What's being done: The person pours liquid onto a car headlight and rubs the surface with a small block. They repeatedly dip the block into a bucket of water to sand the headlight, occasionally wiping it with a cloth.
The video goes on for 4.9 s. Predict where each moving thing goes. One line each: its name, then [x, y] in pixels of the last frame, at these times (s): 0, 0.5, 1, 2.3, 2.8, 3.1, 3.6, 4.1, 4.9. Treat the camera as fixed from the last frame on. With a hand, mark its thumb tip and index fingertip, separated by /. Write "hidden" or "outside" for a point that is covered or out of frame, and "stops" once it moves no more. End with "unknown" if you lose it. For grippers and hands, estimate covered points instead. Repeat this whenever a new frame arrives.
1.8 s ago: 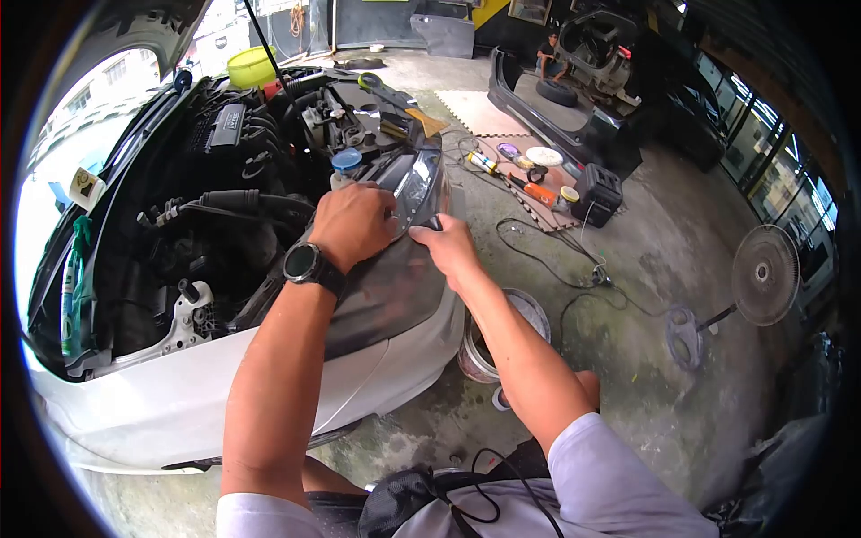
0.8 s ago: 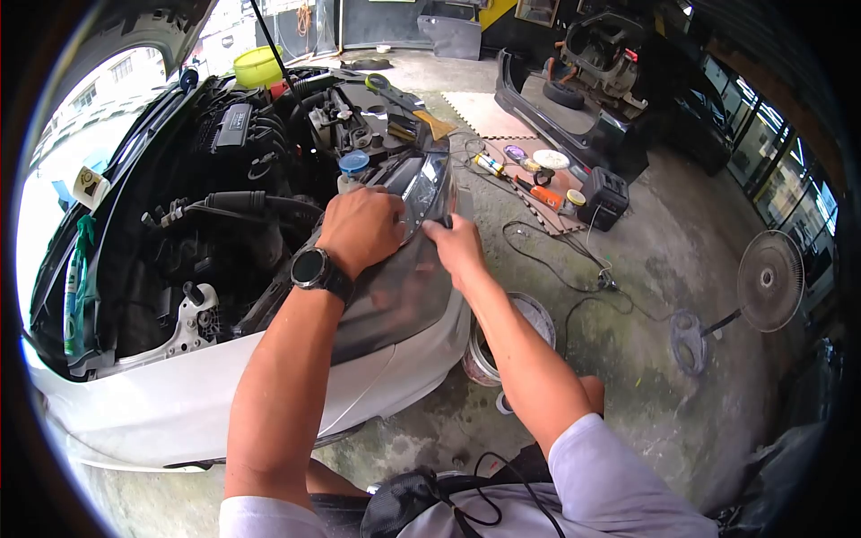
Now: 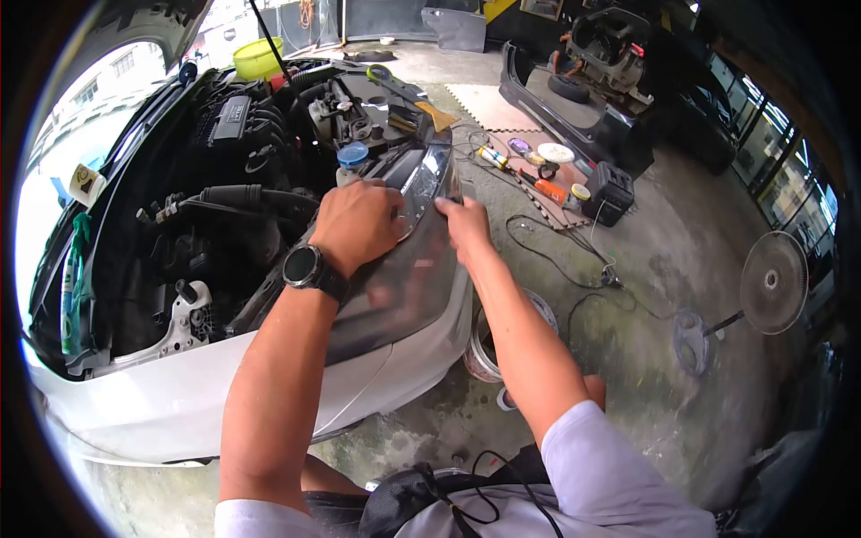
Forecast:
small dark sanding block: [456, 200] [450, 210] [445, 220] [432, 230] [430, 233] [429, 235] [427, 238] stops
left hand: [398, 222]/[396, 208] [396, 218]/[395, 204] [396, 220]/[394, 206] [397, 220]/[395, 206] [396, 220]/[394, 206] [396, 219]/[394, 206] [388, 240]/[398, 204] [409, 220]/[416, 203] [414, 207]/[423, 190]
right hand: [436, 196]/[437, 201] [430, 207]/[432, 211] [421, 221]/[427, 226] [437, 247]/[422, 235] [425, 263]/[410, 254] [433, 252]/[419, 238] [432, 257]/[418, 244] [431, 263]/[417, 249] [428, 273]/[408, 260]

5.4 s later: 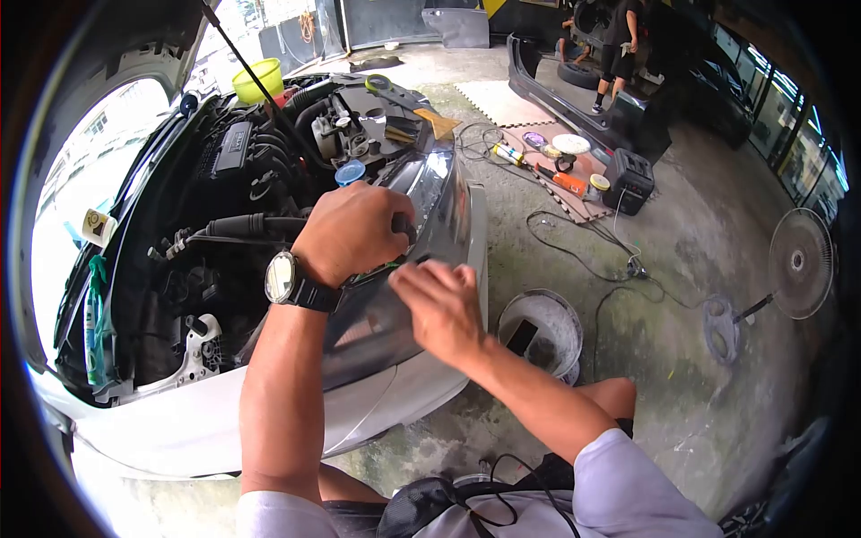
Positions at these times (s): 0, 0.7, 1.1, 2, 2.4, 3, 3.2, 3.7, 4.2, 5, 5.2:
small dark sanding block: [418, 262] [411, 267] [440, 243] hidden hidden hidden hidden hidden hidden [435, 265] [445, 242]
right hand: [416, 294]/[398, 276] [414, 303]/[394, 281] [435, 274]/[420, 248] [445, 256]/[433, 230] [444, 263]/[427, 233] [445, 256]/[433, 230] [450, 244]/[442, 217] [449, 253]/[438, 227] [438, 282]/[421, 256] [432, 301]/[412, 273] [443, 270]/[425, 243]

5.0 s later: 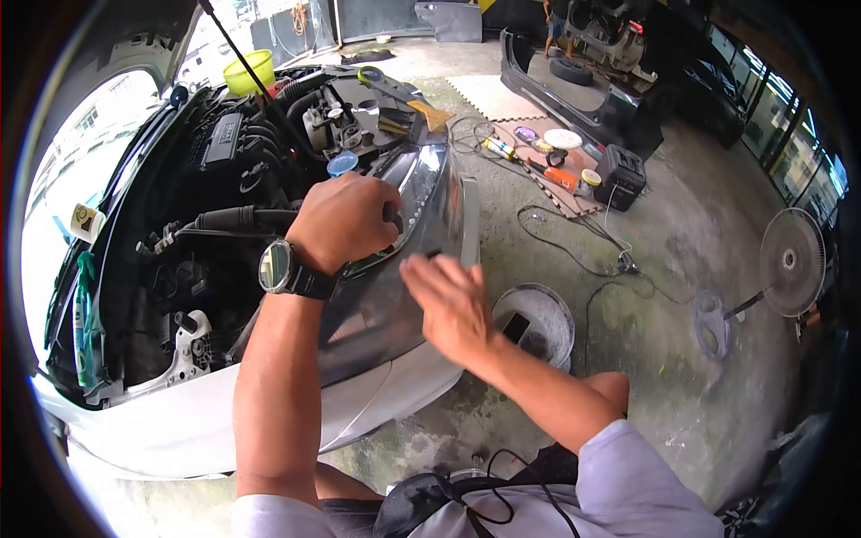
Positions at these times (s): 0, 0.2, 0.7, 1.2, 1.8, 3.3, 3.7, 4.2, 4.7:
small dark sanding block: [430, 258] [440, 234] [408, 272] [434, 242] hidden hidden hidden hidden [437, 257]
right hand: [426, 295]/[407, 266] [438, 263]/[420, 236] [411, 307]/[388, 282] [430, 273]/[410, 243] [440, 247]/[425, 218] [443, 277]/[429, 242] [448, 263]/[435, 227] [444, 269]/[431, 230] [441, 287]/[423, 253]

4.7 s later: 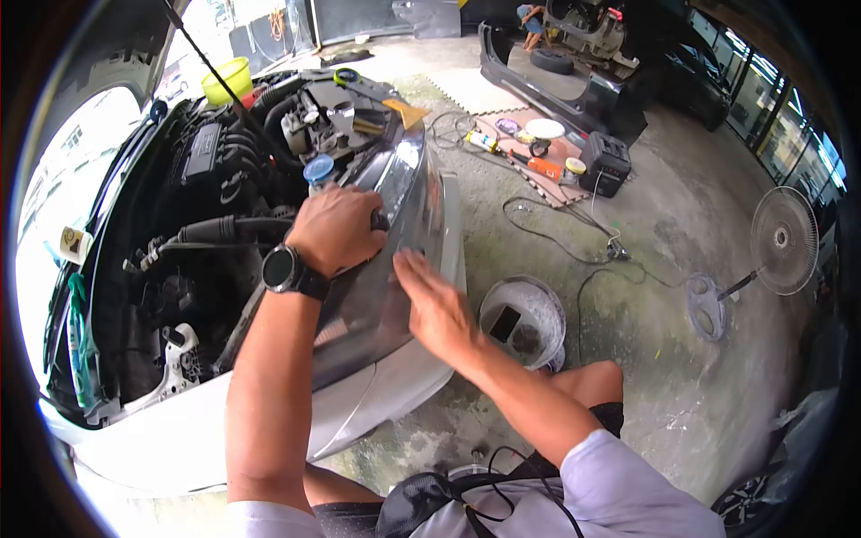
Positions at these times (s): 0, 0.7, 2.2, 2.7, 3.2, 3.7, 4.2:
right hand: [422, 286]/[401, 253] [414, 285]/[400, 250] [419, 276]/[404, 240] [419, 240]/[409, 206] [413, 285]/[404, 244] [414, 284]/[402, 246] [415, 263]/[407, 224]

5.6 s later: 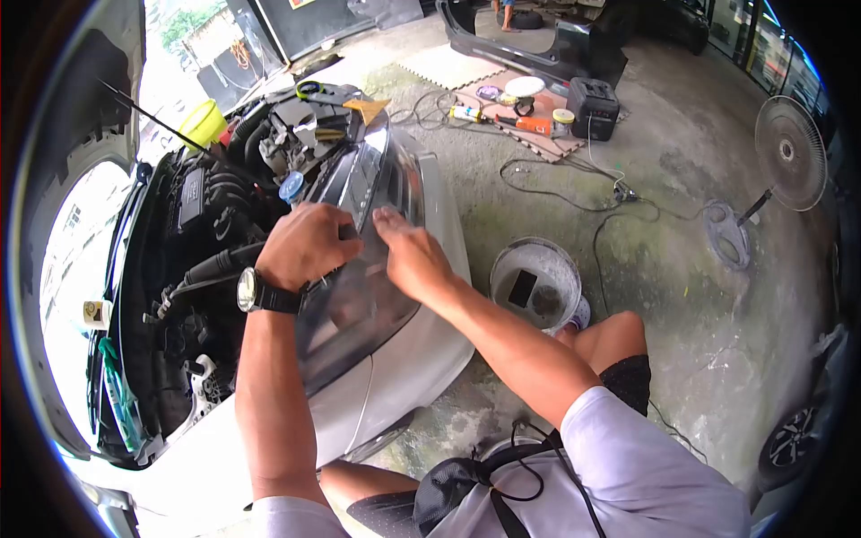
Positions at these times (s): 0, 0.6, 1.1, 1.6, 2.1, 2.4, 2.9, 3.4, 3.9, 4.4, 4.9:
small dark sanding block: hidden [385, 268] [393, 226] [392, 244] [400, 253] [402, 264] [405, 244] [409, 219] [425, 231] hidden hidden
left hand: [353, 245]/[342, 234] [339, 227]/[334, 208] [340, 226]/[338, 206] [343, 226]/[340, 205] [346, 227]/[342, 208] [347, 225]/[343, 206] [348, 227]/[343, 202] [392, 227]/[391, 197] [378, 217]/[370, 182] [358, 234]/[356, 201] [357, 236]/[359, 204]
right hand: [398, 247]/[377, 214] [392, 307]/[366, 276] [396, 256]/[375, 222] [397, 277]/[377, 239] [412, 286]/[388, 251] [409, 294]/[387, 259] [410, 254]/[385, 224] [428, 221]/[412, 198] [427, 232]/[424, 223] [424, 267]/[403, 233] [425, 279]/[408, 246]

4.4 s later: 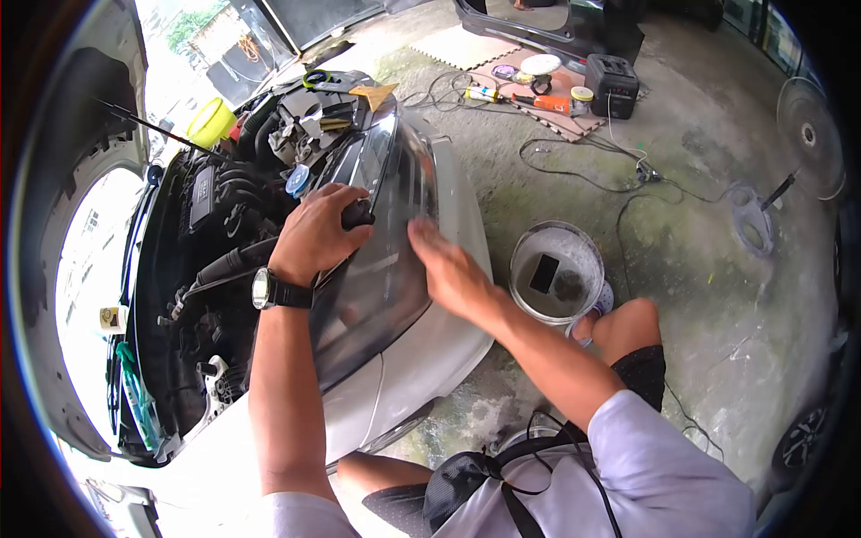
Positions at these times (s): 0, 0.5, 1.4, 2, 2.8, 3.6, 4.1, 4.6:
right hand: [437, 258]/[413, 224] [439, 271]/[419, 237] [429, 248]/[414, 212] [431, 273]/[413, 238] [429, 246]/[412, 208] [427, 235]/[408, 200] [419, 305]/[392, 269] [422, 309]/[394, 276]

